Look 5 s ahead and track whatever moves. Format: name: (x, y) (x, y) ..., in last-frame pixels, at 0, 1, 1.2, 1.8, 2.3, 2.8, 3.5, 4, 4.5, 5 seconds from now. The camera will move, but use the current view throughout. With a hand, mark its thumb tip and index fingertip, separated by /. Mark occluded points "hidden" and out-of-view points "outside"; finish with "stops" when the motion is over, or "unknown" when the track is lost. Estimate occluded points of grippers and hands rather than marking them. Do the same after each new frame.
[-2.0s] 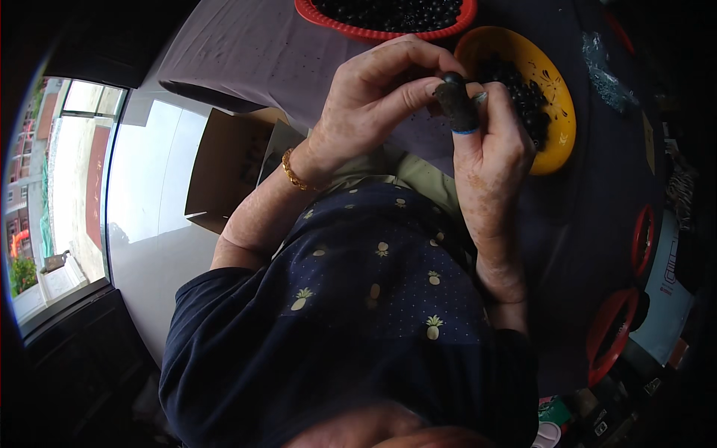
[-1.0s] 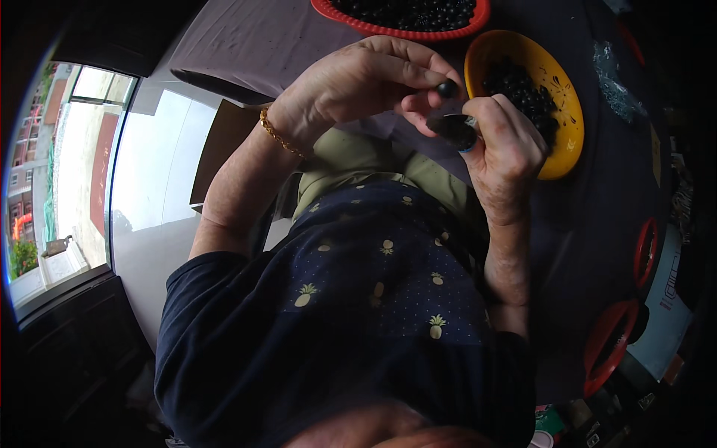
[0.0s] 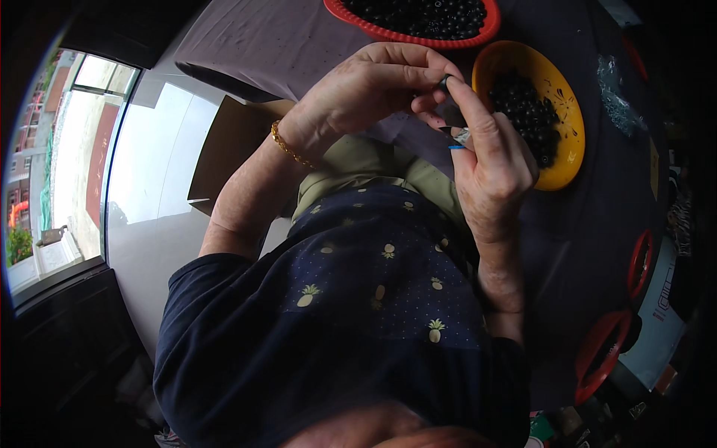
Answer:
small trimming knife with taped handle: (457, 133) (438, 124) (448, 117) (453, 116) hidden hidden (497, 95) (496, 95) (480, 109) hidden
small black bead: hidden hidden hidden hidden hidden (448, 14) (476, 72) (475, 76) (471, 87) (453, 81)
left hand: (430, 68)/(456, 77) (535, 104)/(544, 101) (531, 75)/(538, 74) outside outside (435, 4)/(446, 8) (463, 68)/(479, 63) (464, 80)/(473, 61) (460, 75)/(475, 75) (437, 67)/(469, 75)
right hand: (474, 127)/(457, 86) (446, 133)/(450, 120) (452, 130)/(456, 120) (456, 132)/(459, 115) (464, 128)/(465, 108) (467, 97)/(482, 91) (472, 89)/(481, 96) (475, 91)/(479, 93) (446, 100)/(480, 108) (437, 104)/(481, 115)

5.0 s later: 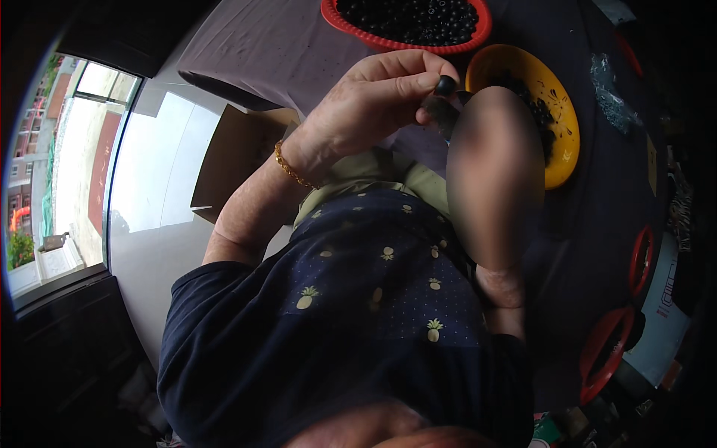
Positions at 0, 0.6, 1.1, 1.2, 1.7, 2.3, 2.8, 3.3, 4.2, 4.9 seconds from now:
small trimming knife with taped handle: hidden hidden (465, 117) (463, 120) (474, 119) (472, 109) (466, 112) (455, 125) (462, 122) (527, 119)
small black bead: (445, 85) (455, 90) (451, 95) (447, 94) (433, 90) (447, 92) (442, 95) (425, 94) (431, 84) hidden
left hand: (429, 73)/(460, 79) (437, 81)/(459, 80) (440, 78)/(461, 94) (439, 77)/(459, 96) (419, 73)/(449, 94) (439, 86)/(457, 88) (434, 84)/(454, 88) (416, 81)/(439, 95) (420, 67)/(435, 73) (467, 35)/(475, 28)
right hand: (430, 108)/(473, 117) (443, 106)/(474, 117) (425, 114)/(468, 116) (419, 120)/(467, 123) (439, 111)/(467, 104) (435, 110)/(469, 113) (436, 110)/(466, 113) (430, 123)/(455, 117) (440, 120)/(451, 82) (507, 124)/(524, 106)

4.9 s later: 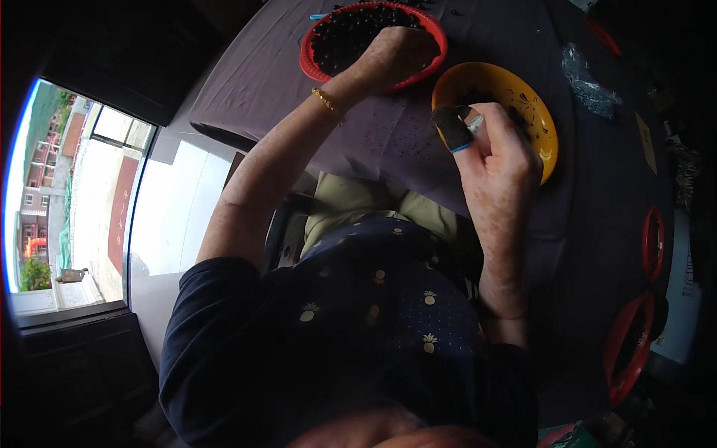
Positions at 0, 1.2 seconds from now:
small trimming knife with taped handle: (474, 124) (445, 121)
left hand: (427, 62)/(434, 54) (376, 68)/(400, 57)
right hand: (459, 134)/(466, 114) (439, 133)/(439, 111)

